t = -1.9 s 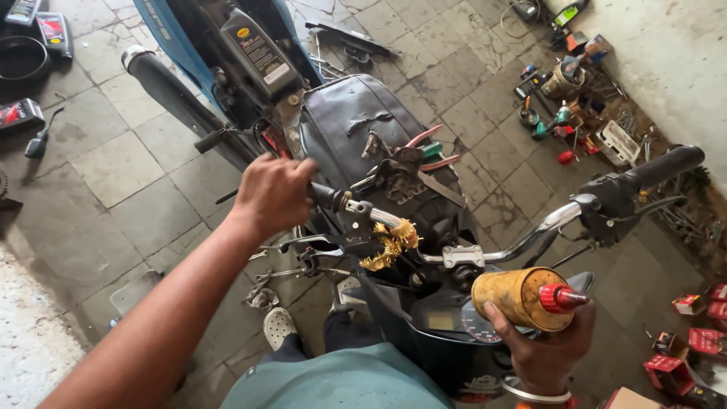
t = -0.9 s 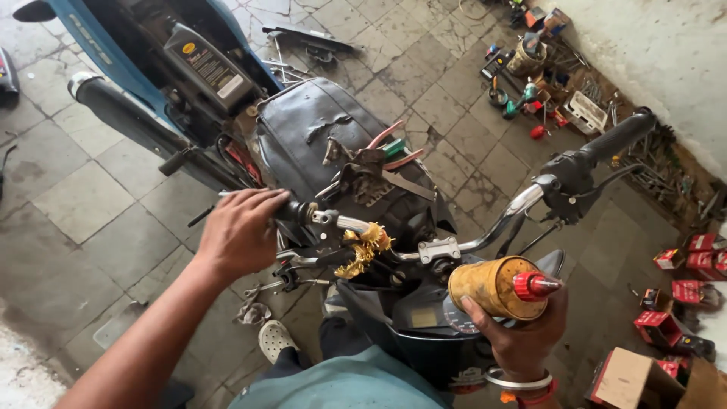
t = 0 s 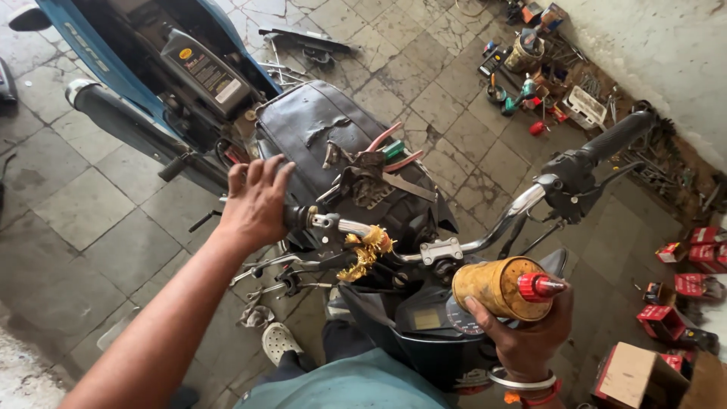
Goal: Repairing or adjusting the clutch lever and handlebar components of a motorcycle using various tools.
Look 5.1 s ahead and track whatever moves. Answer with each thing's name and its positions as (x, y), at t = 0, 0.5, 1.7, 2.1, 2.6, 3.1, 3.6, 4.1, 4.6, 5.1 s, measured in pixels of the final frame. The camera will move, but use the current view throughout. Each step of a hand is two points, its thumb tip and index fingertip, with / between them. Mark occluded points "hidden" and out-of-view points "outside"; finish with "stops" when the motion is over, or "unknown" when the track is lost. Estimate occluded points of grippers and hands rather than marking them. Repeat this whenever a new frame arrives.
left hand: (282, 216)/(285, 164) (277, 214)/(274, 183) (277, 223)/(286, 173) (274, 221)/(278, 187) (280, 220)/(275, 196) (280, 228)/(281, 198) (279, 226)/(280, 201) (288, 225)/(288, 202) (282, 229)/(289, 211) (287, 237)/(292, 199)

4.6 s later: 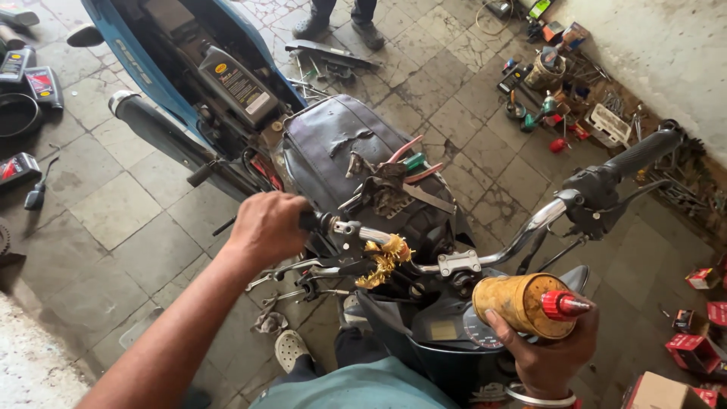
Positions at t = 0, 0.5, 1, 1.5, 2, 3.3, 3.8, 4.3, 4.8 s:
yellow oil bottle with red nozzle: (524, 304) (525, 305) (524, 308) (514, 298) (388, 193) (366, 195) stops
left hand: (301, 234)/(308, 216) (306, 241)/(312, 205) (314, 237)/(317, 207) (316, 230)/(315, 217) (301, 230)/(311, 210) (291, 231)/(300, 208) (292, 223)/(295, 206) (292, 227)/(300, 209) (292, 230)/(297, 217)
right hand: (493, 316)/(554, 294) (493, 314)/(552, 294) (493, 316)/(554, 299) (485, 310)/(543, 289) (392, 209)/(391, 172) (381, 195)/(358, 184) (380, 198)/(358, 185) (381, 201)/(359, 187) (385, 208)/(360, 188)

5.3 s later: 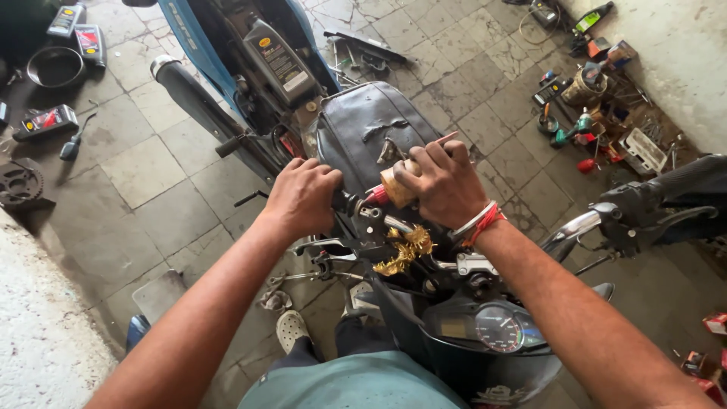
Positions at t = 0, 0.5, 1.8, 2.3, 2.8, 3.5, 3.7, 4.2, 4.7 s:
yellow oil bottle with red nozzle: (404, 183) (403, 183) (543, 286) (547, 287) (548, 289) (554, 286) stops
right hand: (423, 191)/(402, 172) (422, 192)/(401, 168) (511, 302)/(568, 274) (515, 304)/(570, 279) (518, 306)/(574, 278) (523, 302)/(580, 278) stops

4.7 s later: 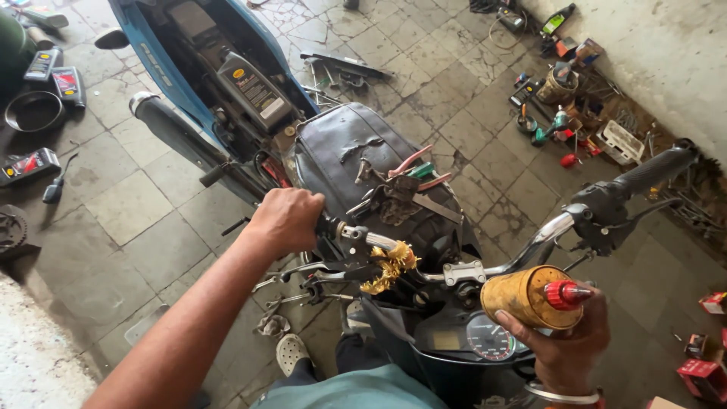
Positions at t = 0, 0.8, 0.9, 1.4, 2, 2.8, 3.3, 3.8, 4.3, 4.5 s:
yellow oil bottle with red nozzle: (532, 298) (531, 297) (531, 297) (533, 298) (536, 292) (535, 253) (511, 206) (474, 197) (454, 197) (453, 202)
black ribbed throttle grip: (294, 218) (297, 216) (297, 217) (299, 217) (299, 216) (346, 326) outside outside outside outside
chrome motorcycle handlebar: (463, 273) (463, 273) (463, 273) (463, 273) (465, 268) (480, 271) (530, 271) (556, 279) (582, 273) (582, 273)
left hand: (313, 234)/(308, 219) (309, 235)/(314, 209) (314, 227)/(313, 203) (317, 243)/(322, 213) (300, 224)/(305, 204) (345, 323)/(319, 305) (464, 388)/(435, 395) outside outside outside
right hand: (503, 315)/(556, 287) (501, 314)/(557, 288) (501, 315)/(555, 288) (502, 315)/(558, 288) (505, 305)/(562, 285) (502, 267)/(554, 236) (489, 220)/(524, 192) (463, 222)/(480, 179) (453, 219)/(466, 175) (456, 212)/(474, 173)

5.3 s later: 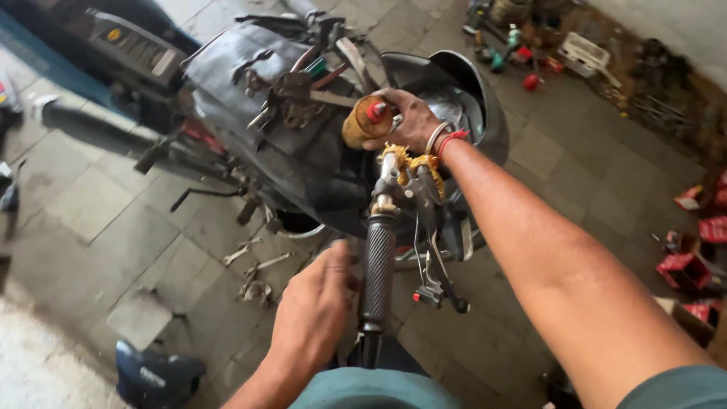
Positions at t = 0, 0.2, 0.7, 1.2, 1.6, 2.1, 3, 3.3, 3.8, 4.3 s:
yellow oil bottle with red nozzle: (368, 122) (379, 109) (565, 258) (512, 291) (513, 276) (518, 273) (521, 273) (521, 273) (563, 237) (342, 104)
black switch housing with cable: (429, 297) (429, 297) (435, 277) (454, 254) (453, 254) (453, 256) (451, 256) (451, 257) (452, 262) (454, 265)
left hand: (350, 250)/(349, 272) (365, 288)/(360, 277) (434, 286)/(437, 246) (445, 263)/(441, 250) (442, 263)/(437, 256) (443, 266)/(435, 259) (446, 266)/(439, 257) (445, 266)/(439, 257) (454, 271)/(440, 261) (454, 277)/(443, 266)
right hand: (367, 147)/(372, 99) (372, 130)/(391, 91) (541, 272)/(590, 236) (482, 311)/(512, 263) (493, 299)/(508, 248) (505, 298)/(508, 245) (514, 295)/(513, 243) (513, 294)/(512, 244) (531, 260)/(554, 211) (339, 129)/(341, 79)

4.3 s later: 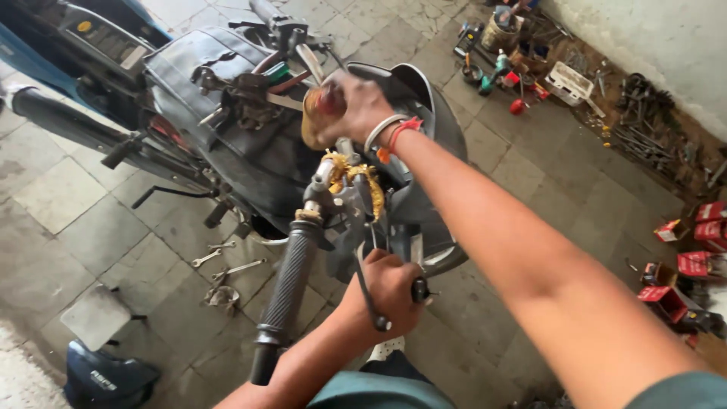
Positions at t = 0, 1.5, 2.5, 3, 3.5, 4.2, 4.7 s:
yellow oil bottle with red nozzle: (323, 115) (330, 132) stops
black switch housing with cable: (419, 290) (418, 289) (423, 293) (420, 293) (419, 293) (410, 286) (404, 282)
left hand: (423, 301)/(413, 290) (420, 295)/(413, 287) (422, 298)/(420, 291) (418, 301)/(417, 291) (422, 301)/(417, 293) (419, 302)/(413, 285) (408, 299)/(408, 280)
right hand: (320, 140)/(327, 91) (454, 246)/(448, 258) (461, 302)/(466, 323) (461, 303)/(466, 324) (460, 303)/(467, 324) (435, 288)/(429, 305) (428, 289)/(425, 306)

